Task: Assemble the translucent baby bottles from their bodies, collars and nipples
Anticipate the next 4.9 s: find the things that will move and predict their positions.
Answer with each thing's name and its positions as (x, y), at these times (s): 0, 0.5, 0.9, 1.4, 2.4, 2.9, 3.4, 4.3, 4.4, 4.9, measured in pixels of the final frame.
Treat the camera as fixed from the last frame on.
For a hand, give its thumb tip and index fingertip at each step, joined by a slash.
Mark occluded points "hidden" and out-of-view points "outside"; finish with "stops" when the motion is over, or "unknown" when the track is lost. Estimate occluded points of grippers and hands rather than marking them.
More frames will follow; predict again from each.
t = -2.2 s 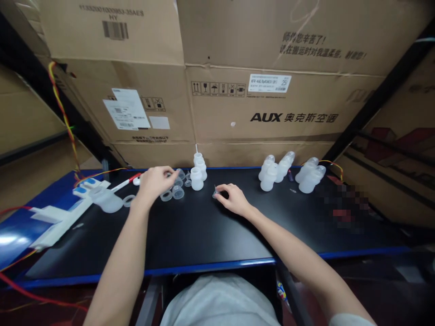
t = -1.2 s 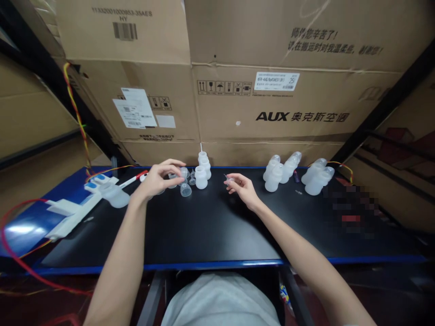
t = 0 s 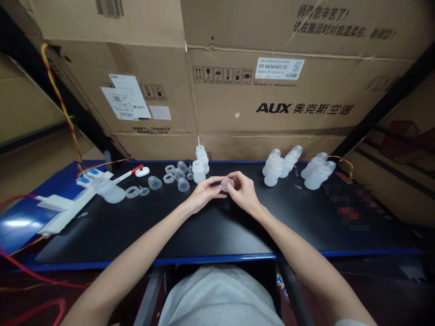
clear silicone nipple: (228, 184) (224, 185) (222, 186) (221, 185) (225, 184) (221, 183) (216, 185) (223, 183) stops
translucent collar ring: (226, 185) (223, 184) (222, 184) (221, 184) (227, 190) (221, 189) (214, 192) (225, 191) stops
left hand: (223, 186)/(227, 179) (224, 183)/(225, 181) (223, 183)/(223, 181) (221, 183)/(221, 180) (221, 196)/(228, 186) (221, 187)/(218, 183) (217, 185)/(211, 188) (219, 195)/(220, 189) stops
right hand: (226, 183)/(227, 180) (223, 183)/(223, 181) (222, 183)/(222, 182) (221, 182)/(221, 182) (225, 184)/(229, 187) (224, 188)/(222, 185) (222, 195)/(217, 192) (230, 190)/(223, 186) (232, 189)/(226, 186) (232, 188)/(230, 184)

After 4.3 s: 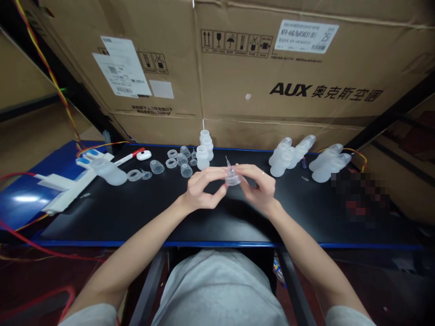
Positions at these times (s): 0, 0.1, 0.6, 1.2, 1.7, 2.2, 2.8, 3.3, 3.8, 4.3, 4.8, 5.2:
clear silicone nipple: (230, 171) (232, 172) (233, 171) (235, 179) (231, 176) (233, 175) (236, 172) (239, 176) (237, 175) (239, 175) (236, 173) (219, 158)
translucent collar ring: (232, 179) (234, 180) (235, 179) (238, 182) (234, 181) (236, 179) (240, 181) (243, 186) (238, 182) (240, 183) (239, 180) (219, 160)
left hand: (226, 183)/(228, 177) (225, 181)/(230, 176) (225, 182)/(229, 177) (233, 180)/(235, 175) (227, 175)/(231, 174) (229, 181)/(227, 170) (235, 188)/(240, 177) (237, 191)/(247, 183) (240, 192)/(228, 156) (242, 194)/(235, 169) (240, 191)/(233, 171) (225, 170)/(218, 152)
right hand: (237, 178)/(231, 174) (240, 177)/(234, 174) (240, 176)/(239, 172) (243, 173)/(234, 172) (240, 173)/(230, 170) (241, 174)/(234, 169) (237, 177)/(239, 174) (238, 176)/(244, 182) (235, 180)/(241, 177) (235, 177)/(243, 177) (235, 171)/(241, 174) (231, 175)/(229, 156)

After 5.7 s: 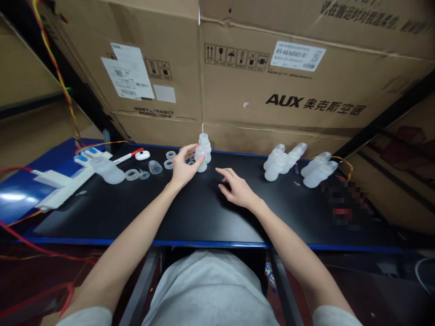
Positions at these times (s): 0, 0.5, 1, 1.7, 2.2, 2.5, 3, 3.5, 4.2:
clear silicone nipple: (200, 149) (216, 158) (226, 165) (242, 171) (241, 171) (240, 176) (241, 169) (242, 181) (242, 166)
translucent collar ring: (200, 153) (216, 164) (225, 170) (235, 172) (236, 172) (234, 177) (234, 170) (237, 181) (239, 169)
frosted baby bottle body: (201, 161) (216, 173) (221, 176) (220, 177) (221, 175) (218, 178) (218, 172) (219, 180) (229, 178)
left hand: (204, 157)/(196, 146) (218, 170)/(214, 157) (229, 184)/(224, 172) (220, 167)/(221, 177) (221, 167)/(220, 177) (222, 167)/(223, 178) (222, 170)/(218, 172) (226, 182)/(221, 177) (221, 181)/(220, 171)
right hand: (220, 186)/(213, 170) (225, 174)/(225, 160) (223, 172)/(226, 164) (234, 179)/(233, 166) (234, 176)/(236, 172) (234, 184)/(232, 172) (239, 171)/(237, 164) (235, 169)/(241, 188) (239, 166)/(241, 167)

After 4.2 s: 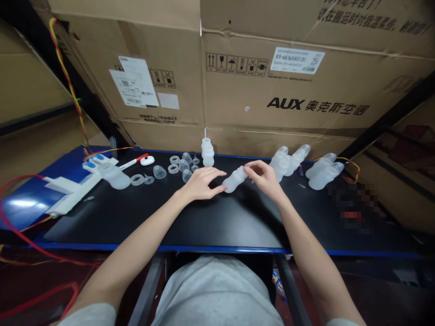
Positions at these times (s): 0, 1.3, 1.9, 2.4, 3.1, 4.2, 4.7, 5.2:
clear silicone nipple: (246, 168) (242, 180) (225, 179) (226, 178) (225, 178) (224, 175) (219, 169) (218, 165)
translucent collar ring: (243, 172) (240, 184) (225, 183) (226, 183) (226, 183) (224, 180) (222, 173) (221, 170)
frosted baby bottle body: (233, 181) (237, 193) (224, 193) (225, 193) (226, 192) (224, 191) (229, 185) (231, 185)
clear dome cap: (187, 176) (217, 169) (224, 170) (227, 178) (226, 177) (224, 174) (219, 168) (217, 164)
left hand: (225, 184)/(224, 175) (214, 170)/(216, 159) (221, 177)/(219, 158) (226, 185)/(226, 168) (226, 186)/(228, 174) (223, 179)/(225, 171) (217, 169)/(219, 165) (215, 168)/(218, 160)
right hand: (243, 168)/(245, 169) (238, 182)/(236, 167) (219, 197)/(223, 172) (219, 198)/(223, 169) (220, 197)/(223, 171) (219, 194)/(223, 171) (225, 185)/(224, 178) (232, 177)/(221, 180)

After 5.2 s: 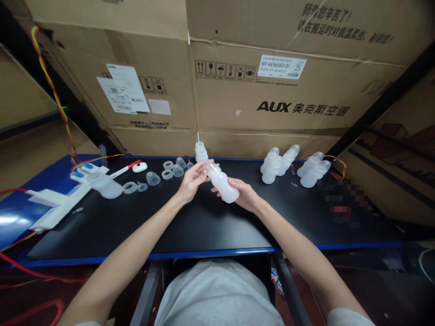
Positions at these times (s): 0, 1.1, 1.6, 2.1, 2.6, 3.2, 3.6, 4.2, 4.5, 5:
clear silicone nipple: (211, 168) (255, 153) stops
translucent collar ring: (215, 173) (253, 157) stops
frosted baby bottle body: (225, 187) (250, 166) stops
clear dome cap: (211, 168) (255, 152) stops
translucent collar ring: (167, 174) hidden (168, 174) hidden hidden (211, 181) (218, 190) (216, 193) (216, 190) (217, 180)
clear silicone nipple: hidden (189, 172) (189, 172) (189, 172) (188, 169) hidden hidden hidden (216, 188) (216, 178)
left hand: (209, 171)/(211, 163) (180, 167)/(182, 164) (169, 177)/(166, 176) (186, 166)/(184, 159) (192, 169)/(190, 163) (209, 174)/(210, 176) (216, 181)/(218, 185) (205, 188)/(214, 185) (220, 196)/(221, 187) (222, 184)/(219, 176)
right hand: (225, 179)/(215, 183) (244, 177)/(247, 182) (234, 185)/(238, 187) (233, 187)/(237, 187) (233, 187)/(236, 187) (218, 186)/(218, 175) (212, 196)/(212, 184) (215, 192)/(216, 185) (218, 187)/(217, 188) (223, 185)/(223, 185)

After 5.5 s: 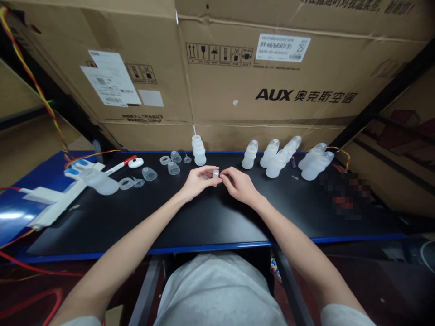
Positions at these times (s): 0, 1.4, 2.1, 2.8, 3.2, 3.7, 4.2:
right hand: (222, 177)/(220, 177) (222, 172)/(221, 168) (215, 181)/(215, 175) (218, 175)/(220, 169) stops

